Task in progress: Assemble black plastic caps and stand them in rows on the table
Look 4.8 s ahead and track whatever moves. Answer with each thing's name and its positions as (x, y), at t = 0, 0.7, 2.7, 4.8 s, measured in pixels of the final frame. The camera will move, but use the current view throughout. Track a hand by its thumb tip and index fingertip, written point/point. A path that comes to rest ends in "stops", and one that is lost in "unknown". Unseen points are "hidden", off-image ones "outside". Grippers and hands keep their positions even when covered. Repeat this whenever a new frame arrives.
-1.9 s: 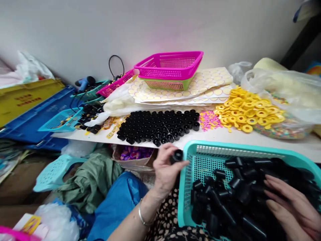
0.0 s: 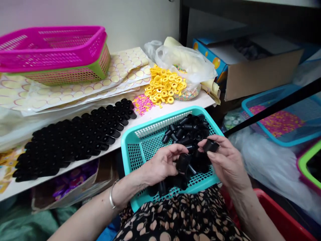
black plastic cap: (183, 163) (177, 149) (141, 176) hidden
black plastic tube: (211, 146) (190, 159) (147, 170) hidden
left hand: (183, 175)/(190, 155) (176, 142)/(177, 140) (147, 186)/(147, 175) unknown
right hand: (208, 152)/(210, 139) (187, 165)/(190, 153) (143, 178)/(137, 164) (108, 161)/(114, 161)

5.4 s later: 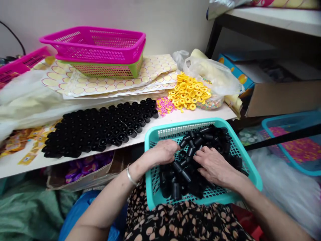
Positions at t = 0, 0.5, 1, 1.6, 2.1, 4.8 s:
black plastic cap: hidden (224, 151) (229, 151) (222, 153) (217, 156) hidden
right hand: (201, 168)/(197, 166) (224, 154)/(221, 143) (235, 153)/(232, 146) (228, 157)/(226, 149) (219, 161)/(221, 149) (201, 154)/(199, 150)

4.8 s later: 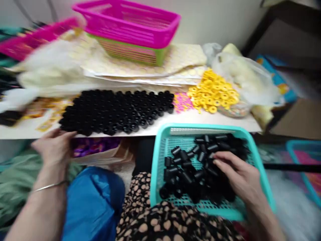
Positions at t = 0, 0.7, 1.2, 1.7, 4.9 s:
black plastic cap: hidden (209, 154) (220, 163) (224, 165) (58, 128)
black plastic insert: hidden (194, 152) (201, 155) (208, 160) hidden
right hand: (219, 164)/(216, 159) (207, 158)/(203, 154) (215, 167)/(215, 158) (223, 169)/(219, 159) (184, 156)/(176, 155)

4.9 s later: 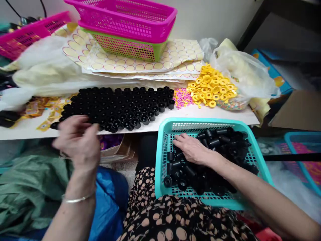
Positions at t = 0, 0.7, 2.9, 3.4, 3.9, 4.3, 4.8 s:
black plastic cap: hidden (209, 157) (56, 132) (52, 122) hidden hidden hidden
left hand: (97, 124)/(89, 117) (172, 157)/(175, 157) (43, 120)/(48, 120) (40, 112)/(40, 117) (173, 146)/(173, 139) (198, 151)/(205, 151) (223, 156)/(222, 142)
right hand: (185, 149)/(177, 149) (211, 164)/(207, 153) unknown

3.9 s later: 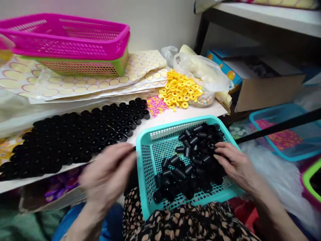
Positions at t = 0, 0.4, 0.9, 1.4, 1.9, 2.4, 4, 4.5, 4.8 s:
black plastic cap: hidden hidden (213, 150) (217, 146) (209, 149) (196, 151) hidden hidden hidden
left hand: (149, 163)/(148, 154) (182, 155)/(186, 153) (198, 157)/(196, 142) (197, 147)/(192, 142) (196, 147)/(194, 143) (197, 148)/(202, 150) (183, 146)/(186, 145) (199, 136)/(194, 132) (204, 139)/(196, 133)
right hand: (215, 155)/(213, 153) (203, 157)/(200, 153) (215, 156)/(214, 143) (220, 146)/(221, 134) (209, 153)/(211, 141) (192, 165)/(198, 142) (206, 153)/(204, 140) (204, 156)/(204, 143) (201, 153)/(201, 142)

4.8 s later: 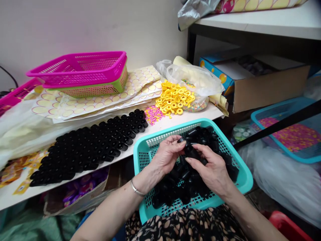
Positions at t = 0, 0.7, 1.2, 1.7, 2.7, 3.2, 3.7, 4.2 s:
black plastic cap: (191, 152) (131, 131) (132, 132) hidden hidden hidden hidden hidden
black plastic cap: hidden hidden hidden hidden (203, 148) (208, 153) (201, 155) (200, 156)
black plastic insert: hidden hidden hidden hidden (183, 146) (184, 149) (184, 151) (185, 153)
left hand: (188, 144)/(184, 139) (141, 133)/(137, 126) (138, 137)/(136, 133) (167, 141)/(169, 142) (185, 155)/(187, 149) (176, 153)/(182, 151) unknown
right hand: (189, 158)/(190, 147) (185, 149)/(186, 140) (184, 146)/(185, 148) (187, 152)/(186, 152) (206, 153)/(205, 143) (210, 157)/(208, 148) (202, 159)/(196, 151) (202, 158)/(195, 151)

